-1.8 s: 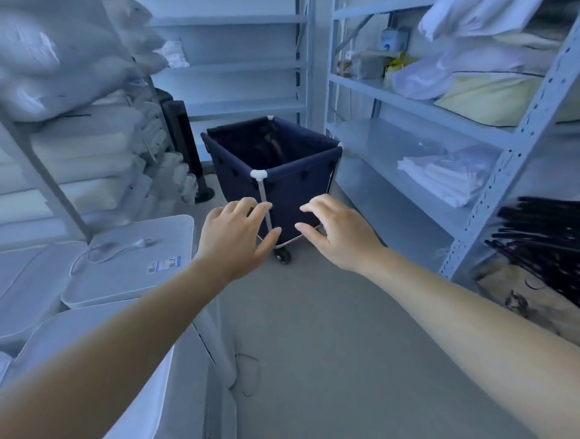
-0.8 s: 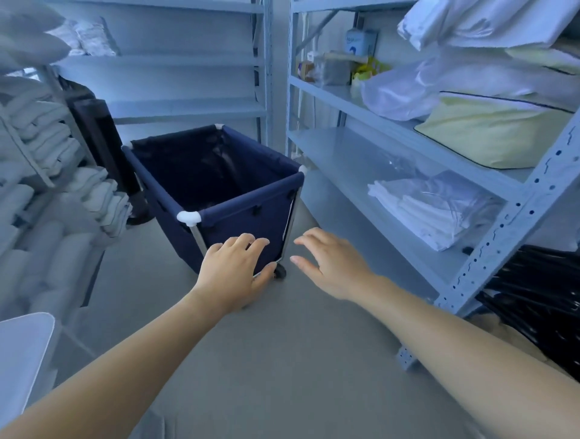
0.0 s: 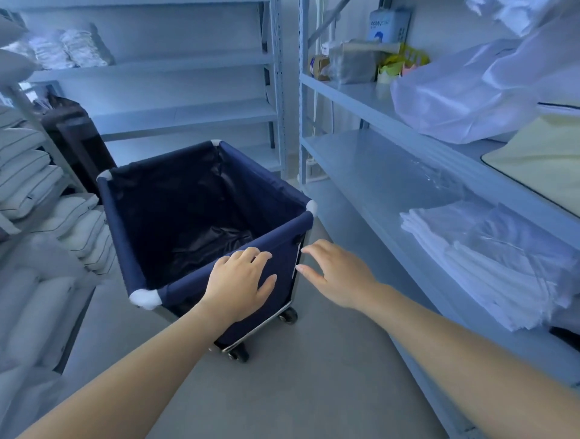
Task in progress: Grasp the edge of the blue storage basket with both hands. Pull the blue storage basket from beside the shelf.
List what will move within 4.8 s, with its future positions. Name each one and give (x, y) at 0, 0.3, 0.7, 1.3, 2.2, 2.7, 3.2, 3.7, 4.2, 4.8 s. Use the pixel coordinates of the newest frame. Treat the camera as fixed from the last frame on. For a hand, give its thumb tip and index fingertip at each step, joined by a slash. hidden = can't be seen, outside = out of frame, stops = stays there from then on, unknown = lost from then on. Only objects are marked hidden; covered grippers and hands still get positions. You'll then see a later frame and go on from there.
left hand: (274, 274)/(268, 255) (290, 258)/(283, 242) (276, 243)/(269, 233) (242, 252)/(236, 238) (242, 268)/(233, 251) (258, 289)/(250, 269) (275, 298)/(263, 291) (245, 313)/(237, 306) (204, 342)/(197, 330) (198, 378)/(190, 363)
right hand: (298, 262)/(302, 247) (312, 243)/(313, 235) (292, 232)/(294, 228) (254, 239)/(254, 230) (267, 252)/(260, 238) (293, 262)/(287, 247) (304, 271)/(300, 261) (280, 286)/(283, 279) (249, 320)/(255, 309) (261, 354)/(259, 344)

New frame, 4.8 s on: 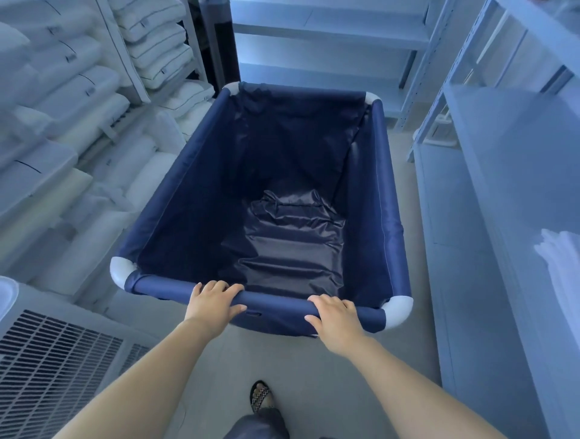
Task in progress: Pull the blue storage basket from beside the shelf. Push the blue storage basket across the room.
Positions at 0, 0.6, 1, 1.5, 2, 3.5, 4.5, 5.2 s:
left hand: (244, 300)/(241, 282) (293, 435)/(290, 402) outside outside outside unknown
right hand: (307, 311)/(308, 299) outside/(351, 406) outside outside outside unknown

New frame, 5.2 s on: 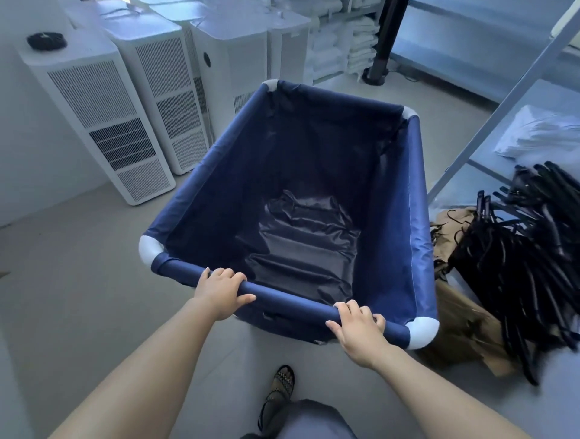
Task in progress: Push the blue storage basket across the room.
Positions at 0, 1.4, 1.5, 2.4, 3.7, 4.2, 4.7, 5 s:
left hand: (253, 292)/(243, 280) outside outside (298, 393)/(280, 376) (338, 318)/(318, 307) (330, 312)/(310, 302) (314, 336)/(295, 324) (322, 344)/(301, 332)
right hand: (329, 318)/(336, 307) outside outside (392, 408)/(395, 383) (408, 322)/(408, 306) (421, 307)/(416, 291) (383, 337)/(380, 318) (390, 343)/(388, 325)

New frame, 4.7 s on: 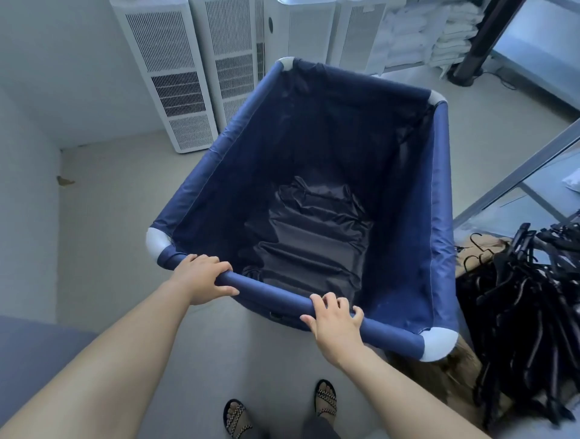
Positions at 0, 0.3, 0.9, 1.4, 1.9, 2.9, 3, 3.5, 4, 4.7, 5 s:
left hand: (238, 287)/(231, 273) (242, 296)/(233, 282) (258, 314)/(245, 299) (269, 263)/(256, 254) (297, 191)/(284, 188) (294, 218)/(281, 214) (293, 233)/(280, 228) (329, 292)/(310, 283) (324, 280)/(306, 270) (340, 196)/(313, 195) (333, 174)/(313, 174)
right hand: (304, 312)/(313, 297) (309, 320)/(318, 306) (329, 331)/(334, 318) (332, 278)/(337, 269) (348, 202)/(353, 198) (350, 234)/(354, 223) (350, 251)/(354, 238) (392, 299)/(392, 281) (401, 291)/(408, 276) (383, 204)/(390, 205) (381, 167)/(389, 184)

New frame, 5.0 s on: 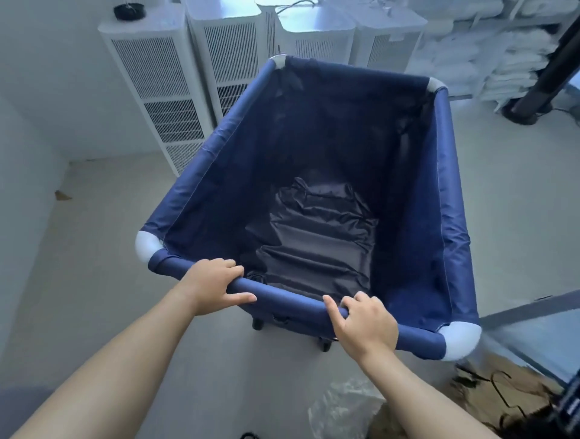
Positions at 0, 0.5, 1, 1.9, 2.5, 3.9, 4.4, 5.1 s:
left hand: (254, 295)/(232, 285) (264, 274)/(238, 263) (301, 369)/(261, 362) (296, 387)/(263, 380) (239, 307)/(212, 302) outside (343, 404)/(300, 406) (274, 318)/(257, 305)
right hand: (328, 298)/(344, 319) (330, 273)/(343, 300) (376, 337)/(393, 359) (375, 336)/(395, 357) (314, 275)/(329, 297) (430, 364)/(444, 379) (401, 327)/(418, 344) (347, 292)/(351, 275)

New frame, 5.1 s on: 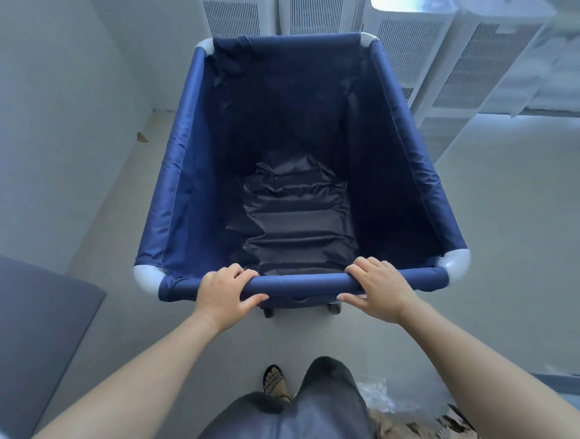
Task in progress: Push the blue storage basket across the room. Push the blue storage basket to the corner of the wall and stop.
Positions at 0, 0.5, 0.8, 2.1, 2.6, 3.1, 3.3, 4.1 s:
left hand: (264, 294)/(254, 278) (274, 256)/(261, 243) (307, 250)/(290, 241) (414, 188)/(392, 185) (474, 182)/(451, 184) (548, 186)/(525, 192) (565, 184)/(542, 191) (548, 131)/(533, 139)
right hand: (339, 293)/(351, 279) (355, 255)/(362, 243) (388, 241)/(389, 230) (466, 160)/(454, 153) (503, 152)/(491, 142) (559, 153)/(538, 144) (573, 149)/(551, 141) (543, 98)/(521, 96)

